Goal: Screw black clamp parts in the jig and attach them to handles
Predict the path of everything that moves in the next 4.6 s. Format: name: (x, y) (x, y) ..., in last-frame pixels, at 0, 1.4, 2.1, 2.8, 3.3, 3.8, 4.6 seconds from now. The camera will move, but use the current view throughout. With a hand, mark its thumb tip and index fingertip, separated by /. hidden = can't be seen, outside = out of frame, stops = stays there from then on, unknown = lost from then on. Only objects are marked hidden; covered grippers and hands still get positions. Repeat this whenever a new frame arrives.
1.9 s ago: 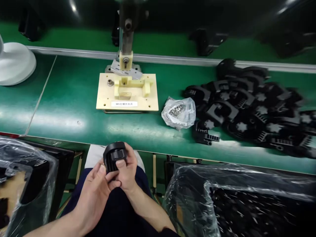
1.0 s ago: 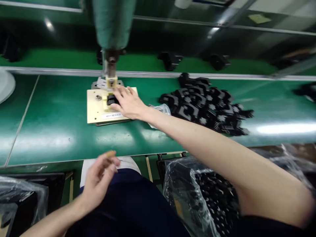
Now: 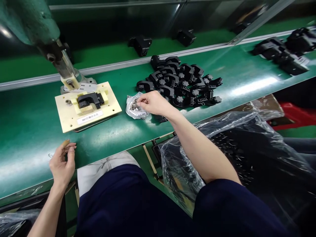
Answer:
small metal screw: hidden (114, 148) (106, 149) (79, 90) (77, 88) stops
left hand: (73, 146)/(70, 140) (113, 148)/(110, 138) (106, 145)/(100, 135) (71, 88)/(60, 80) (81, 86)/(64, 69) (81, 84)/(61, 65) (78, 85)/(58, 63)
right hand: (140, 102)/(137, 106) (115, 147)/(118, 148) (104, 148)/(109, 151) (79, 90)/(79, 94) (78, 87)/(75, 91) (79, 85)/(78, 89) (80, 82)/(83, 90)

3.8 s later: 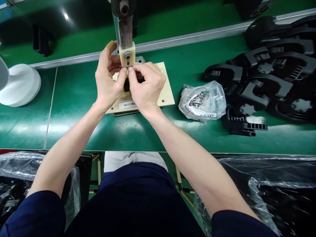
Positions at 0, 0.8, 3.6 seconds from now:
left hand: (134, 65)/(116, 38) (131, 65)/(116, 33) (90, 130)/(90, 122)
right hand: (131, 65)/(127, 72) (132, 63)/(132, 74) (169, 72)/(159, 65)

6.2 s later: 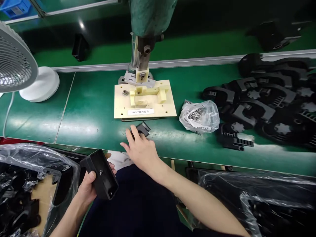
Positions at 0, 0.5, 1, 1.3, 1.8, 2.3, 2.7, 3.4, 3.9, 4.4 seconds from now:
black plastic clamp part: (142, 130) (167, 146) (126, 190) (124, 187) (120, 188) (119, 193) (117, 179) (114, 194) (131, 179) (167, 141)
black plastic handle: (101, 174) (115, 177) (107, 189) (109, 196) (109, 197) (109, 198) (110, 189) (106, 187) (116, 185) (154, 160)
left hand: (93, 170)/(105, 161) (114, 164)/(125, 172) (114, 170)/(114, 183) (114, 171)/(117, 188) (108, 170)/(116, 183) (110, 173)/(112, 185) (108, 168)/(111, 179) (107, 169)/(109, 180) (116, 168)/(121, 174) (155, 163)/(154, 166)
right hand: (124, 144)/(128, 133) (159, 148)/(165, 145) (123, 198)/(126, 198) (129, 190)/(128, 188) (125, 178)/(126, 185) (124, 196)/(128, 196) (121, 176)/(122, 176) (115, 200)/(122, 200) (130, 189)/(132, 167) (174, 194)/(164, 175)

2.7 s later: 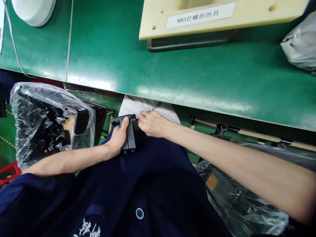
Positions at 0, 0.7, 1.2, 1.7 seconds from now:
black plastic clamp part: (137, 125) (137, 136) (164, 121) (296, 29)
black plastic handle: (128, 134) (124, 130) (136, 129) (223, 90)
left hand: (127, 115)/(130, 127) (126, 113)/(127, 125) (138, 110)/(143, 120) (244, 82)/(216, 103)
right hand: (141, 126)/(142, 126) (133, 142)/(140, 144) (154, 134)/(160, 113) (259, 148)/(230, 121)

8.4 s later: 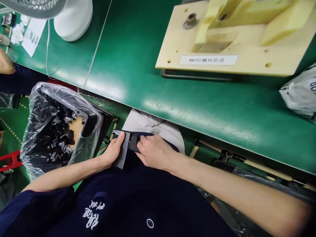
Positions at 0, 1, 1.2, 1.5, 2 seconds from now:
black plastic clamp part: (135, 143) (136, 142) (131, 150) (136, 138) (159, 118)
black plastic handle: (123, 149) (125, 147) (123, 146) (124, 142) (136, 126)
left hand: (126, 128)/(127, 146) (126, 132)/(124, 147) (127, 128)/(123, 143) (126, 127)/(125, 139) (134, 110)/(136, 125)
right hand: (137, 149)/(142, 147) (132, 146)/(139, 145) (129, 157)/(135, 155) (131, 140)/(137, 139) (133, 147)/(138, 130)

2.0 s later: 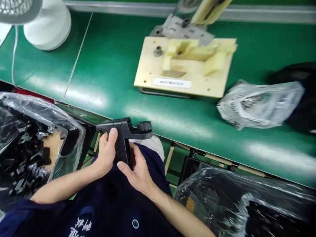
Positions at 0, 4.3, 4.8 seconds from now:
left hand: (117, 125)/(120, 138) (45, 133)/(44, 134) unknown

